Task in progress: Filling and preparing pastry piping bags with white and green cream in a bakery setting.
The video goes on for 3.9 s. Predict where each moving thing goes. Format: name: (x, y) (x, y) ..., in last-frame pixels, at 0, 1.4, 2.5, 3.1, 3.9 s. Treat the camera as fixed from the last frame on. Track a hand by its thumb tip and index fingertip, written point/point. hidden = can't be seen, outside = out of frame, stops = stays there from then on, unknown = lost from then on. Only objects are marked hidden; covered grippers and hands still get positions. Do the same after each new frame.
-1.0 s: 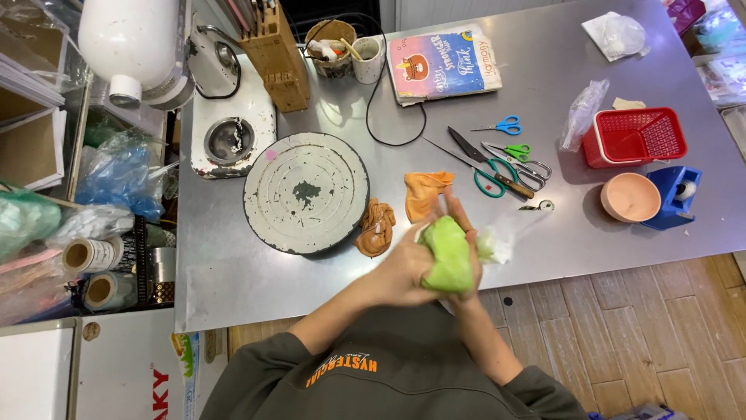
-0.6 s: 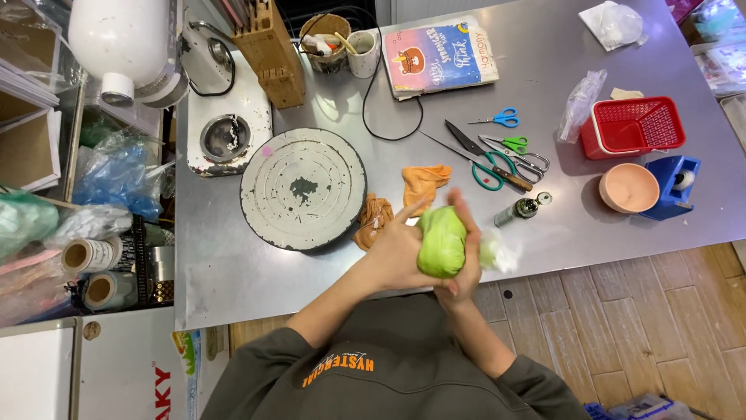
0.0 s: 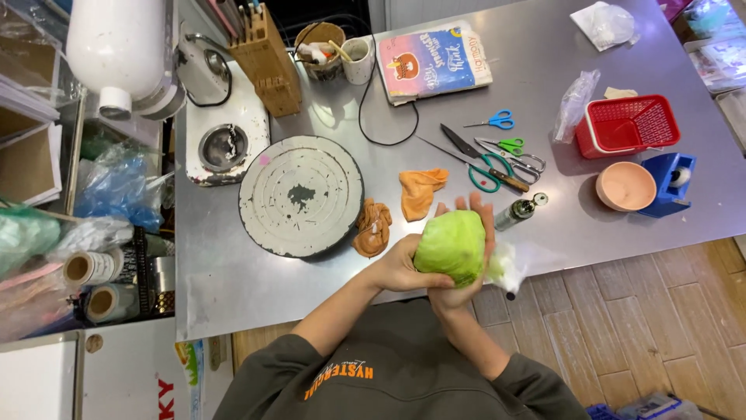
piping bag of green cream: (453, 249) (421, 241) (464, 255) (482, 249) (418, 251)
left hand: (449, 293)/(460, 262) (382, 217)/(380, 202) (471, 297)/(476, 269) (452, 285)/(456, 249) (404, 239)/(408, 223)
right hand: (488, 246)/(484, 205) (454, 262)/(429, 230) (500, 239)/(471, 210) (534, 230)/(500, 204) (439, 268)/(419, 239)

